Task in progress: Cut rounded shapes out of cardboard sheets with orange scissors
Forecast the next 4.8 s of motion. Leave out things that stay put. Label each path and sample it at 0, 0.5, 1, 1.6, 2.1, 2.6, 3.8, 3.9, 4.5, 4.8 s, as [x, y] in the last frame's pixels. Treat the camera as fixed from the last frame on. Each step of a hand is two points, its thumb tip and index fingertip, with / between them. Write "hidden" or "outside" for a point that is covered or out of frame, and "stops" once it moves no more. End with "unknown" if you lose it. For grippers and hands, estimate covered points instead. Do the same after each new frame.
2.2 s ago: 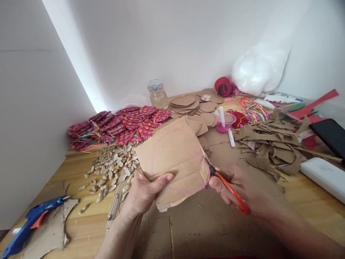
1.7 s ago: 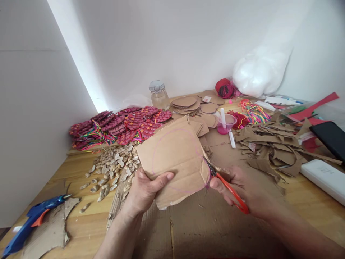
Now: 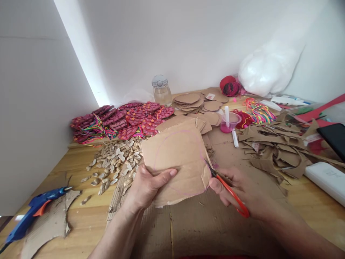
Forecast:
cardboard sheet with pink circle outline: [176, 162] [174, 161] [176, 164] [176, 164] [176, 164] [174, 163] [181, 166] [184, 167] [187, 171] [188, 180]
orange-handled scissors: [225, 186] [223, 187] [223, 187] [222, 186] [221, 186] [215, 182] [233, 166] [235, 167] [237, 172] [236, 183]
curved cardboard offcut: hidden hidden hidden hidden hidden hidden [220, 188] [224, 190] [231, 194] [237, 213]
left hand: [176, 171]/[173, 164] [174, 170]/[171, 163] [176, 171]/[173, 162] [176, 172]/[172, 163] [177, 172]/[173, 165] [175, 168]/[171, 163] [176, 164]/[174, 157] [178, 166]/[176, 157] [182, 173]/[180, 164] [173, 164]/[173, 159]
right hand: [207, 184]/[222, 194] [205, 185]/[223, 193] [205, 186]/[222, 195] [203, 186]/[220, 195] [203, 183]/[218, 193] [199, 184]/[209, 190] [214, 162]/[213, 163] [214, 164]/[213, 166] [214, 168]/[225, 179] [213, 178]/[232, 187]

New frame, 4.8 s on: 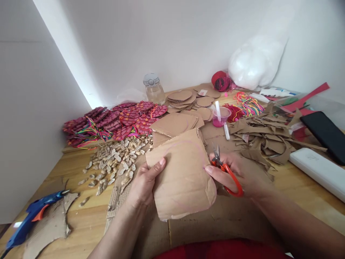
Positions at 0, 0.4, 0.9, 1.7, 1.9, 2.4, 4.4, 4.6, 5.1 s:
cardboard sheet with pink circle outline: [181, 173] [180, 180] [169, 164] [167, 160] [169, 160] [172, 161] [162, 153] [164, 157] [164, 158]
orange-handled scissors: [224, 172] [227, 174] [294, 119] [212, 156] [202, 168] [211, 151] [204, 158] [206, 151] [200, 160]
curved cardboard offcut: [224, 198] [231, 225] [277, 149] hidden hidden hidden hidden hidden hidden
left hand: [166, 159]/[168, 155] [163, 159]/[164, 156] [153, 153]/[154, 149] [150, 153]/[150, 146] [153, 154]/[152, 147] [160, 157]/[158, 149] [153, 154]/[144, 142] stops
right hand: [203, 169]/[221, 176] [207, 174]/[226, 189] [258, 129]/[276, 134] [196, 152]/[198, 161] [190, 167]/[188, 159] [202, 149]/[201, 156] [194, 157]/[203, 166] [196, 152]/[204, 160] [189, 161]/[198, 168]

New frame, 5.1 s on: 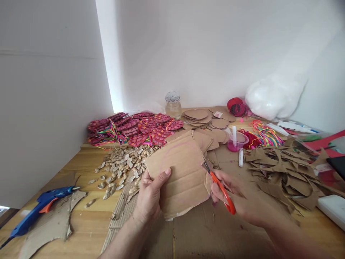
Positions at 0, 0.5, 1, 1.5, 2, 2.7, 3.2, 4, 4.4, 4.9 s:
cardboard sheet with pink circle outline: [179, 175] [183, 178] [184, 179] [185, 182] [187, 183] [187, 185] [184, 180] [184, 182] [188, 185] [187, 186]
orange-handled scissors: [219, 186] [222, 186] [222, 186] [224, 187] stops
left hand: [169, 168]/[159, 156] [174, 172]/[162, 157] [176, 174]/[165, 159] [178, 176]/[170, 161] [181, 177]/[171, 162] [179, 178]/[170, 162] [176, 173]/[163, 159] [177, 175]/[165, 159] [180, 177]/[171, 163] [180, 178]/[170, 164]
right hand: [208, 184]/[215, 194] [210, 178]/[218, 195] [208, 179]/[219, 193] [208, 182]/[219, 193] [211, 179]/[224, 194] stops

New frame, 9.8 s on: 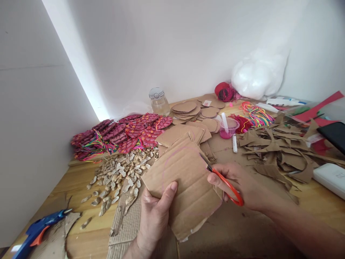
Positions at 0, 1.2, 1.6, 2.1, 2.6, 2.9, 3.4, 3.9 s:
cardboard sheet with pink circle outline: [183, 187] [184, 187] [183, 187] [183, 187] [182, 186] [183, 186] [189, 192] [178, 183]
left hand: [173, 182]/[159, 168] [173, 183]/[157, 166] [173, 183]/[157, 167] [171, 182]/[155, 167] [171, 181]/[157, 166] [173, 182]/[159, 166] [179, 180]/[166, 167] [170, 176]/[157, 165]
right hand: [205, 181]/[220, 190] [208, 184]/[224, 188] [205, 183]/[220, 190] [203, 183]/[220, 191] [206, 181]/[222, 191] [206, 179]/[225, 187] [211, 170]/[222, 185] unknown

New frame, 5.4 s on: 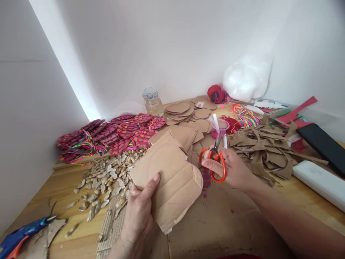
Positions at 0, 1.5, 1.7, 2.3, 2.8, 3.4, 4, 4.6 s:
cardboard sheet with pink circle outline: [168, 181] [167, 179] [168, 181] [168, 182] [170, 183] [177, 187] [179, 190] [179, 190]
orange-handled scissors: [215, 158] [208, 155] [208, 169] [209, 176] [211, 175] stops
left hand: [158, 172]/[149, 164] [154, 170]/[147, 166] [156, 173]/[147, 168] [156, 177]/[146, 165] [157, 177]/[147, 164] [163, 180]/[151, 167] [167, 183]/[154, 168] [167, 182]/[156, 168]
right hand: [201, 163]/[209, 165] [209, 156]/[199, 154] [202, 169]/[199, 172] [198, 182]/[210, 183] [202, 180]/[212, 184] [202, 174]/[207, 182] stops

